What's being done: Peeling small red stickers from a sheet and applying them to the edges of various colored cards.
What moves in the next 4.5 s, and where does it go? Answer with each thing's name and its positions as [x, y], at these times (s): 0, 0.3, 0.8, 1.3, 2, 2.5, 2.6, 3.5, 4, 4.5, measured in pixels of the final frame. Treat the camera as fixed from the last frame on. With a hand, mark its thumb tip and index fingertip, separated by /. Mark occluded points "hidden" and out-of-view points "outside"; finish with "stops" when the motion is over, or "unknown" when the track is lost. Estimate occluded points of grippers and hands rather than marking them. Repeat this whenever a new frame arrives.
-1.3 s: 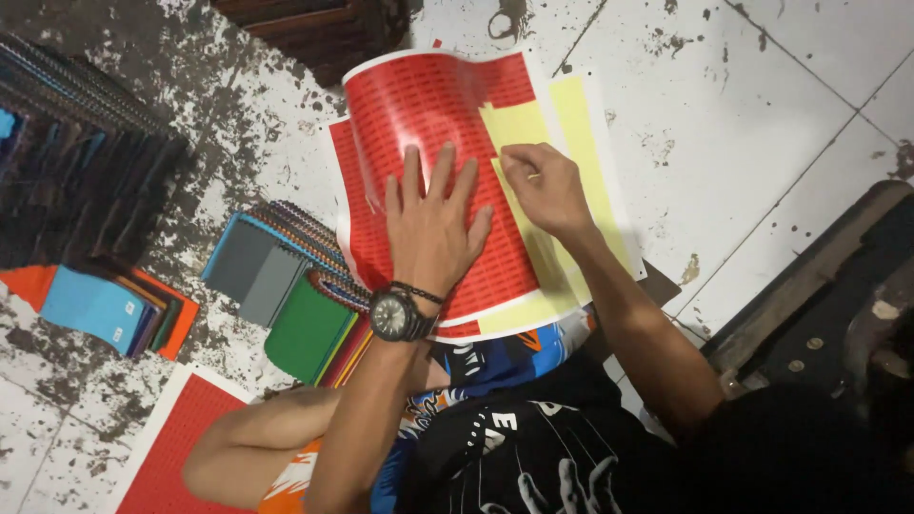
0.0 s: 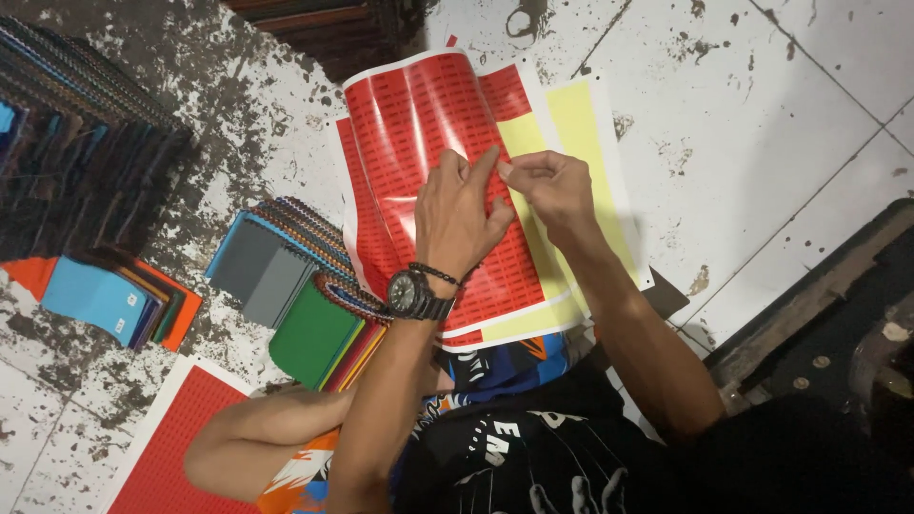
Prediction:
red sticker sheet with yellow backing: [454, 193] [451, 195] [447, 198] [447, 194] [445, 195] [435, 193] stops
left hand: [498, 204]/[495, 156] [502, 199]/[491, 154] [487, 174]/[479, 169] [483, 163]/[476, 160] [483, 162]/[454, 131] [482, 195]/[417, 137] [482, 196]/[414, 138] [486, 192]/[419, 137] [484, 193]/[417, 137] [484, 194]/[411, 137]
right hand: [498, 170]/[509, 161] [502, 164]/[509, 157] [494, 158]/[502, 153] [490, 156]/[502, 153] [504, 156]/[507, 133] [474, 162]/[494, 143] [474, 163]/[494, 144] [475, 164]/[497, 146] [472, 157]/[490, 144] [490, 144]/[492, 139]

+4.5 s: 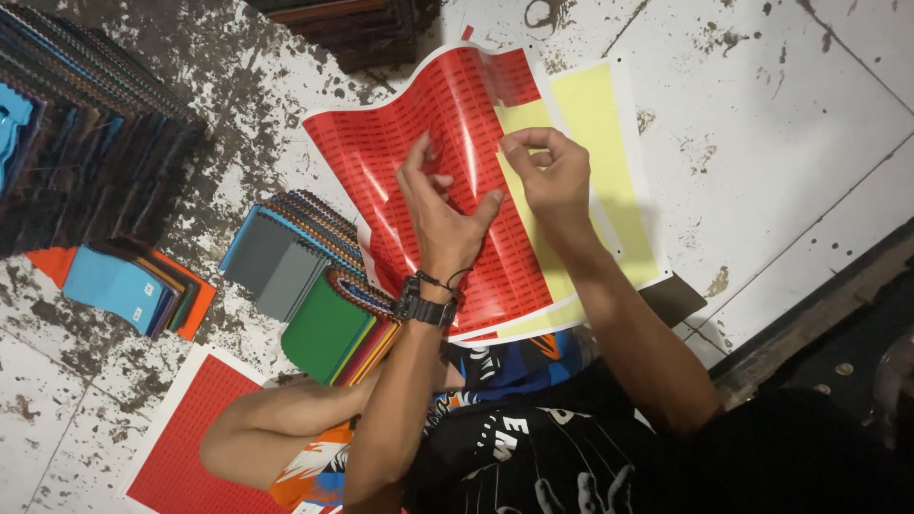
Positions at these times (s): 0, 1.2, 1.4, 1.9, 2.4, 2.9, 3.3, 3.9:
left hand: [498, 192]/[425, 132] [506, 163]/[422, 110] [493, 146]/[421, 103] [504, 170]/[440, 109] [502, 170]/[440, 114] [506, 174]/[444, 113] [492, 145]/[416, 98] [500, 143]/[437, 88]
right hand: [506, 141]/[508, 135] [538, 126]/[508, 136] [533, 137]/[509, 128] [502, 138]/[509, 129] [490, 138]/[506, 126] [493, 133]/[507, 127] [541, 114]/[516, 122] [508, 127]/[511, 131]

